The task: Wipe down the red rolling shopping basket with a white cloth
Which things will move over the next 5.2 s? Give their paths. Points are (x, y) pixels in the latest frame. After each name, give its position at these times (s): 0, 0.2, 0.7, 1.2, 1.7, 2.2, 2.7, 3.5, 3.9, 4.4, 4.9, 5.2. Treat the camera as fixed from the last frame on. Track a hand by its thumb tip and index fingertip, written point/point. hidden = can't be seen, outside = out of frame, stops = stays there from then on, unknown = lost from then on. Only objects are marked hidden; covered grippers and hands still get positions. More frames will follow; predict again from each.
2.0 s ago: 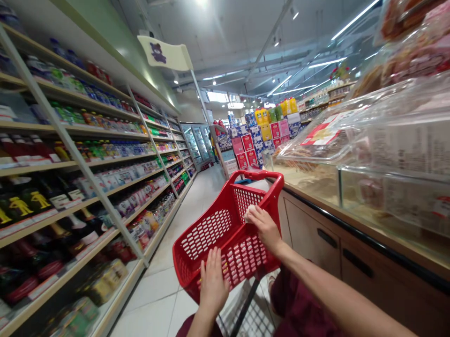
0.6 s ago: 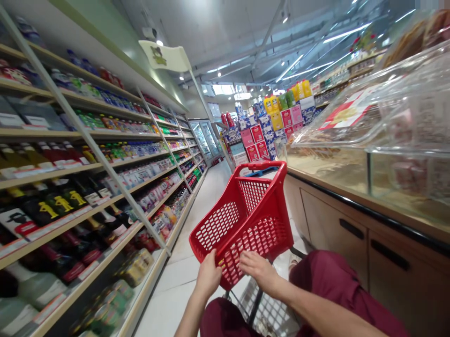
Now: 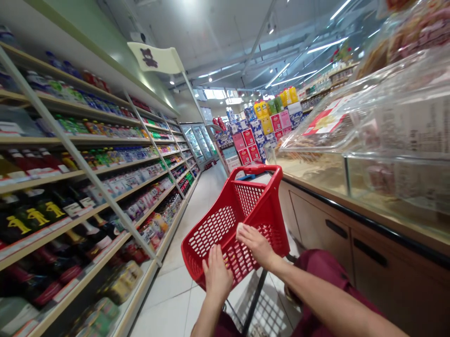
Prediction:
red rolling shopping basket: (236, 225) (235, 223) (236, 230) (236, 234) (235, 233) (236, 233) (236, 232) (238, 230) (235, 231) (237, 230) (238, 227) (238, 226)
white cloth: (240, 229) (247, 237) (253, 219) (274, 230) (268, 185) (262, 193) (247, 218) (244, 225) (241, 230) (243, 224) (252, 212) (247, 218)
left hand: (221, 272)/(219, 248) (223, 274)/(222, 247) (228, 270)/(226, 244) (227, 271)/(225, 245) (228, 273)/(226, 247) (230, 276)/(227, 247) (232, 275)/(229, 246) (240, 274)/(232, 245) (242, 273)/(233, 245) (232, 277)/(223, 250) (235, 274)/(225, 248) (232, 273)/(223, 247)
right hand: (245, 244)/(236, 241) (251, 244)/(243, 238) (261, 231)/(250, 227) (277, 226)/(266, 223) (278, 197)/(267, 191) (266, 201)/(257, 196) (249, 222)/(242, 220) (253, 227)/(241, 224) (254, 231)/(240, 228) (253, 228)/(240, 225) (257, 220)/(246, 215) (256, 223)/(243, 220)

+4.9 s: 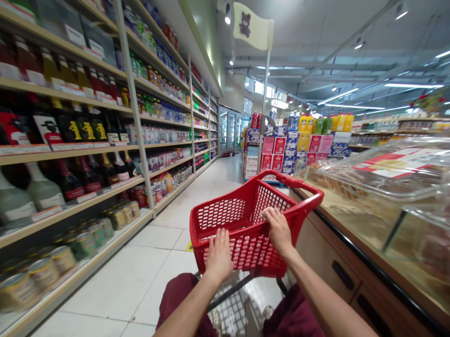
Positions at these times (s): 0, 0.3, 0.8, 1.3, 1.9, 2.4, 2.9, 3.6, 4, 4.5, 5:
red rolling shopping basket: (246, 221) (247, 220) (247, 216) (248, 203) (250, 198) (257, 198) (257, 196) stops
white cloth: (266, 214) (259, 218) (263, 209) (243, 213) (254, 214) (273, 221) (270, 217) (273, 223) (282, 225) (273, 230) (270, 236)
left hand: (228, 259)/(227, 232) (226, 257)/(225, 231) (228, 246)/(225, 224) (236, 241)/(232, 221) (246, 245)/(248, 226) (241, 234)/(245, 220) (244, 235)/(250, 221) (246, 233)/(252, 221) (246, 236)/(251, 221) (265, 233)/(260, 220) (273, 238)/(275, 242)
right hand: (268, 224)/(259, 214) (266, 226)/(254, 217) (267, 218)/(258, 210) (253, 220)/(243, 214) (258, 224)/(250, 216) (277, 230)/(270, 218) (272, 230)/(265, 218) (276, 239)/(268, 227) (289, 240)/(281, 227) (283, 232)/(276, 219) (272, 245)/(268, 229)

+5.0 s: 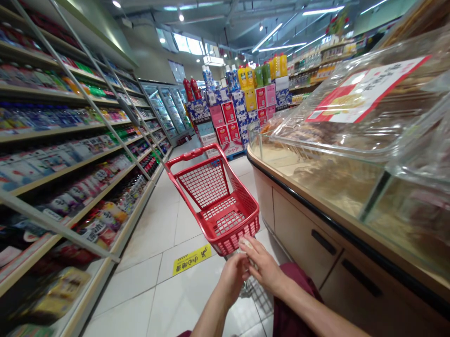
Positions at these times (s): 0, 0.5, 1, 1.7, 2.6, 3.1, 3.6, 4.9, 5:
red rolling shopping basket: (215, 200) (215, 200) (212, 204) (210, 205) (208, 206) (206, 208) (208, 207) stops
white cloth: (244, 253) (261, 227) (254, 211) (222, 237) (234, 226) (244, 215) (223, 228) (236, 225) (236, 226)
left hand: (247, 256)/(252, 258) (223, 256)/(224, 234) (219, 260)/(220, 235) (207, 262)/(212, 238) (217, 260)/(219, 237) (212, 266)/(212, 239) (217, 263)/(216, 239) (213, 249)/(213, 237) (213, 245)/(213, 243)
right hand: (250, 262)/(238, 246) (265, 239)/(253, 226) (259, 230)/(251, 219) (230, 259)/(220, 254) (243, 231)/(231, 227) (246, 226)/(234, 217) (236, 238)/(221, 231) (243, 233)/(229, 223) (245, 230)/(233, 221)

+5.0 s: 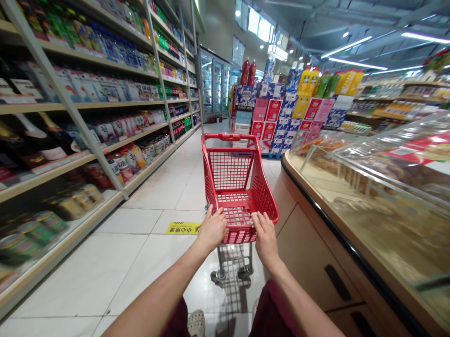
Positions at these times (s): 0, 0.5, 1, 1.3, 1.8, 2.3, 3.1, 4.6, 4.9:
red rolling shopping basket: (237, 192) (229, 190) (216, 192) (209, 193) (209, 194) (209, 196) (209, 193) (216, 201) (214, 200)
white cloth: (254, 220) (273, 208) (269, 215) (263, 207) (260, 205) (232, 201) (237, 204) (185, 198) (176, 197)
left hand: (227, 226)/(226, 225) (247, 232)/(251, 222) (215, 215)/(220, 197) (217, 222)/(222, 202) (203, 219)/(205, 199) (203, 220)/(204, 200) (233, 212)/(238, 200) (183, 199)/(193, 192) (179, 200)/(188, 189)
right hand: (262, 228)/(253, 214) (281, 218)/(270, 206) (274, 226)/(266, 209) (267, 219)/(258, 203) (261, 215)/(254, 199) (247, 216)/(236, 201) (237, 211)/(242, 194) (259, 220)/(254, 218) (263, 221)/(259, 218)

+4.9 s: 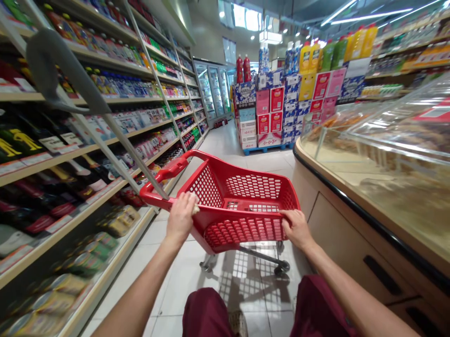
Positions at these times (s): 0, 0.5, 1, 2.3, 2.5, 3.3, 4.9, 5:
white cloth: (195, 206) (207, 209) (247, 216) (266, 221) (250, 212) (218, 209) (196, 201) (222, 212)
left hand: (198, 208)/(204, 198) (203, 212)/(209, 198) (238, 215)/(245, 205) (253, 217)/(261, 207) (254, 214)/(259, 203) (221, 210)/(228, 198) (202, 204)/(208, 191) (207, 206)/(216, 195)
right hand: (282, 218)/(278, 214) (289, 216)/(282, 215) (289, 218)/(283, 213) (291, 220)/(284, 213) (295, 219)/(288, 208) (294, 218)/(290, 205) stops

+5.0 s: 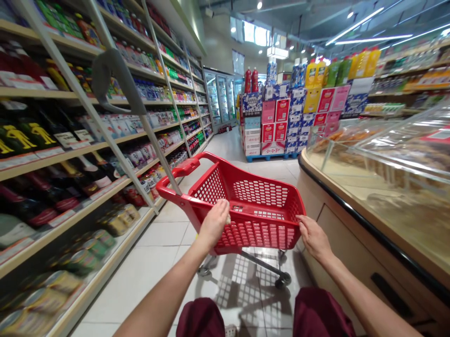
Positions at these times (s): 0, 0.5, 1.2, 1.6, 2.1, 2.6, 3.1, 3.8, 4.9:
red rolling shopping basket: (238, 206) (234, 201) (233, 204) (232, 203) (232, 214) (233, 229) (236, 242) (249, 250) (253, 294)
white cloth: (227, 216) (263, 217) (288, 218) (262, 216) (275, 224) (305, 228) (324, 244) (317, 258) (129, 263)
left hand: (213, 210)/(221, 199) (258, 217)/(266, 207) (287, 227)/(289, 210) (242, 213)/(238, 215) (252, 227)/(251, 227) (244, 240)/(249, 238) (243, 257)/(251, 252) (249, 264)/(255, 260) (157, 272)/(168, 243)
right hand: (300, 223)/(294, 216) (303, 222)/(297, 213) (297, 225)/(293, 211) (264, 222)/(262, 210) (291, 234)/(279, 220) (311, 236)/(301, 219) (331, 253)/(317, 237) (340, 272)/(322, 247) (144, 254)/(116, 247)

